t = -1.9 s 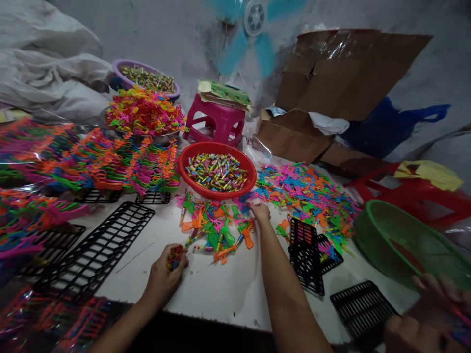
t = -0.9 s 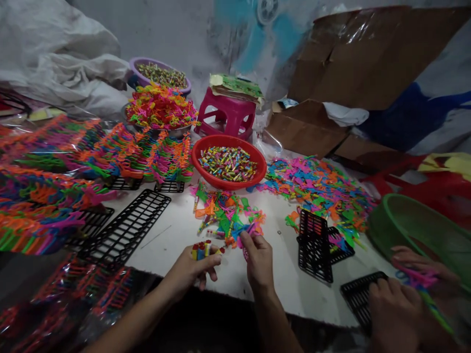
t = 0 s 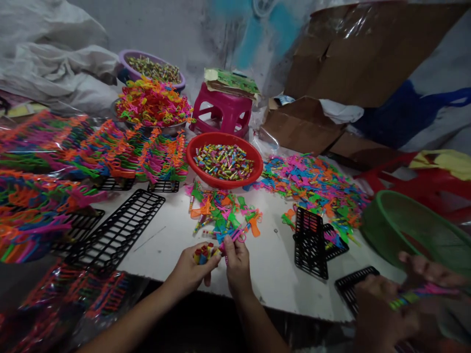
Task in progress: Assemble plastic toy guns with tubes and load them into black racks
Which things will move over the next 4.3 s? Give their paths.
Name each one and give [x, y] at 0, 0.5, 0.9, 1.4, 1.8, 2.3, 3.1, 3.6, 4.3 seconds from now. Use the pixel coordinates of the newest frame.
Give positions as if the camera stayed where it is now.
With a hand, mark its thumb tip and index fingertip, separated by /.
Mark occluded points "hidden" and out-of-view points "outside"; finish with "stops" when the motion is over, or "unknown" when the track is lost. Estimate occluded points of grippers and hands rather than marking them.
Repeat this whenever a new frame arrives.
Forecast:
bunch of small colorful tubes: [204, 254] [187, 241] [190, 240] [205, 249] [209, 253] [204, 251] [210, 246] [200, 235] [207, 238]
green and orange toy gun: hidden [274, 216] [268, 238] [245, 248] [220, 274] [229, 241] [229, 235] hidden hidden
left hand: [223, 253]/[219, 256] [201, 240]/[198, 236] [203, 240]/[198, 232] [226, 249]/[218, 243] [221, 258]/[221, 262] [222, 254]/[217, 250] [221, 244]/[222, 237] [207, 234]/[209, 229] [211, 237]/[215, 228]
right hand: [227, 234]/[223, 241] [270, 222]/[269, 216] [276, 238]/[282, 238] [256, 237]/[262, 240] [225, 274]/[222, 257] [228, 238]/[226, 245] [230, 224]/[226, 230] [248, 183]/[253, 178] [278, 239]/[286, 227]

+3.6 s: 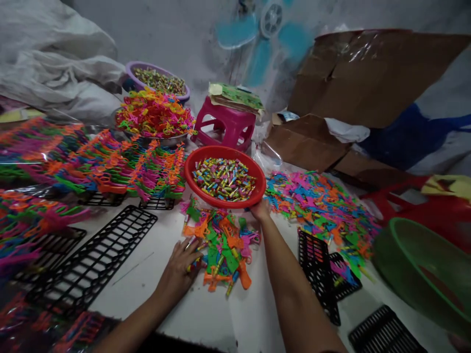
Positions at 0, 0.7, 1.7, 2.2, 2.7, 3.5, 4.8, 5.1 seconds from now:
bunch of small colorful tubes: [193, 264] [200, 269] [186, 297] [190, 296] [186, 287] [191, 302] [187, 285] [184, 288]
blue toy gun with pink trim: hidden [291, 275] [205, 326] [237, 288] [214, 314] [229, 295] hidden hidden
left hand: [201, 263]/[204, 255] [205, 267]/[210, 256] [205, 315]/[207, 313] [212, 300]/[213, 294] [205, 292]/[193, 306] [212, 305]/[210, 296] [205, 285]/[204, 275] [206, 286]/[205, 273]
right hand: [250, 201]/[254, 196] [282, 274]/[291, 258] [234, 326]/[230, 284] [235, 284]/[235, 285] outside/[215, 293] [223, 291]/[219, 297] unknown

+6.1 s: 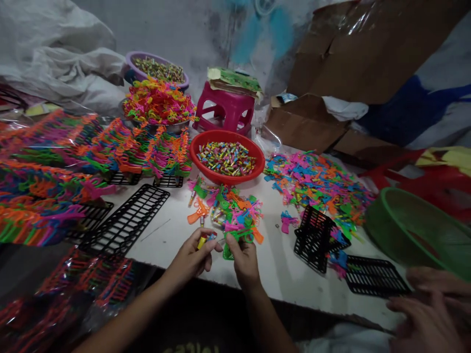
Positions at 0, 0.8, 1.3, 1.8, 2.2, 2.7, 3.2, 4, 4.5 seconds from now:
bunch of small colorful tubes: [205, 240] [212, 254] hidden hidden hidden [210, 241] hidden hidden hidden
long black plastic rack: [129, 220] [129, 220] [129, 220] [129, 220] [129, 220] [129, 220] [129, 220] [169, 234] [192, 244]
pink toy gun with blue trim: [287, 222] [287, 222] [286, 218] [227, 233] [221, 240] [229, 238] [227, 237] [174, 229] [178, 222]
left hand: [217, 239]/[216, 233] [224, 254]/[228, 249] [192, 225]/[190, 220] [216, 233]/[214, 230] [215, 241]/[215, 238] [212, 238]/[215, 234] [218, 241]/[221, 244] [175, 246]/[175, 249] [183, 239]/[185, 233]
right hand: [230, 233]/[225, 239] [225, 238]/[223, 248] [278, 217]/[286, 216] [233, 238]/[236, 222] [225, 234]/[223, 239] [230, 230]/[228, 236] [233, 231]/[227, 237] [230, 234]/[225, 231] [236, 236]/[236, 238]

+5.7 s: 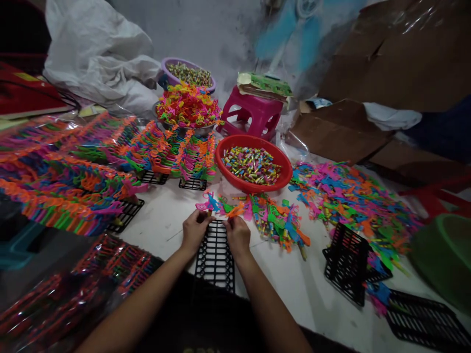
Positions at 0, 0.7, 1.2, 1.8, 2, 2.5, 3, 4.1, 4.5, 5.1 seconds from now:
orange toy gun: [235, 211] [240, 212] [243, 214] stops
green and pink toy gun: hidden hidden hidden [268, 206] [280, 212] [233, 222] [205, 225] [207, 212] [206, 214] [206, 216]
green and pink toy gun: hidden hidden hidden hidden hidden hidden hidden [262, 208] [256, 211] [255, 227]
left hand: [213, 216]/[209, 216] [213, 220]/[209, 217] [215, 220]/[212, 217] [210, 222]/[208, 216] [211, 219]/[211, 216] [211, 228]/[212, 221] [209, 232]/[210, 228] [210, 223]/[208, 217] stops
right hand: [225, 219]/[228, 220] [239, 216]/[237, 214] [248, 211]/[246, 211] [276, 221]/[271, 223] [261, 236]/[258, 230] [220, 228]/[217, 228] [230, 230]/[224, 227] [256, 219]/[257, 218] [262, 219]/[260, 218] [241, 227]/[239, 231]

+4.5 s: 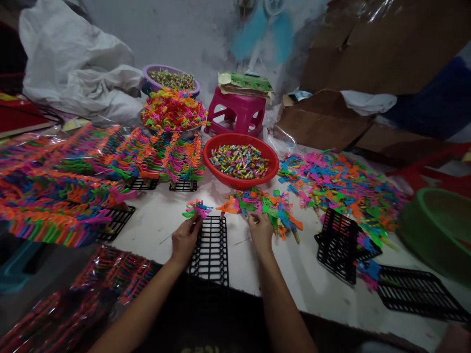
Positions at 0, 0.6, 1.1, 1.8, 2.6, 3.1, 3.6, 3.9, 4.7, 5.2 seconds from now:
green and pink toy gun: [244, 205] [242, 220] [227, 216] [227, 211] [227, 211] [227, 211] [227, 211] hidden hidden hidden
pink and blue toy guns with tubes: hidden hidden hidden hidden [261, 205] [214, 236] [179, 241] [174, 216] [195, 224] [197, 218]
left hand: [200, 222]/[199, 217] [201, 222]/[199, 219] [202, 223]/[200, 221] [202, 236]/[204, 232] [210, 242]/[213, 237] [217, 246]/[217, 240] [192, 243]/[195, 235] [189, 231]/[183, 230] [200, 228]/[197, 228] [203, 225]/[199, 225]
right hand: [252, 213]/[251, 213] [231, 222]/[230, 226] [220, 220]/[222, 225] [247, 205]/[248, 208] [262, 204]/[263, 207] [223, 238]/[221, 235] [266, 217]/[268, 218] [233, 224]/[235, 226] [222, 223]/[222, 225] [222, 224]/[222, 226]

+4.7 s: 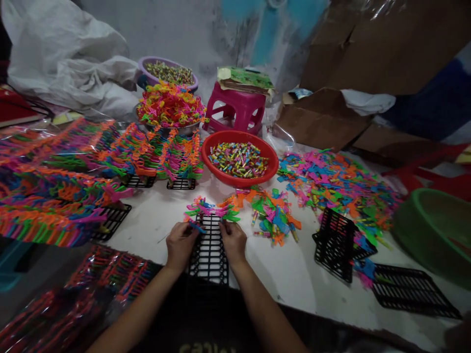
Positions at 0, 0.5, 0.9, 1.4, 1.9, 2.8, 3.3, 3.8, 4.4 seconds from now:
pink and blue toy guns with tubes: [194, 224] [197, 217] [197, 211] [197, 211] [197, 211] hidden hidden hidden hidden
green toy gun with orange tip: hidden hidden hidden [237, 241] [212, 253] [187, 230] [197, 216] stops
blue toy gun with tube: hidden hidden hidden hidden [258, 214] [231, 221] [232, 220] [230, 215] hidden
left hand: [200, 227]/[197, 226] [202, 224]/[199, 224] [202, 229]/[196, 223] [228, 240]/[236, 251] [212, 257]/[215, 249] [196, 230]/[194, 223] [204, 225]/[203, 217] [200, 225]/[197, 217] [226, 252]/[230, 244]
right hand: [222, 222]/[222, 224] [222, 223]/[222, 225] [235, 227]/[233, 226] [239, 250]/[231, 248] [252, 222]/[256, 233] [223, 227]/[224, 227] [224, 227]/[224, 227] [228, 222]/[226, 223] [240, 241]/[236, 246]

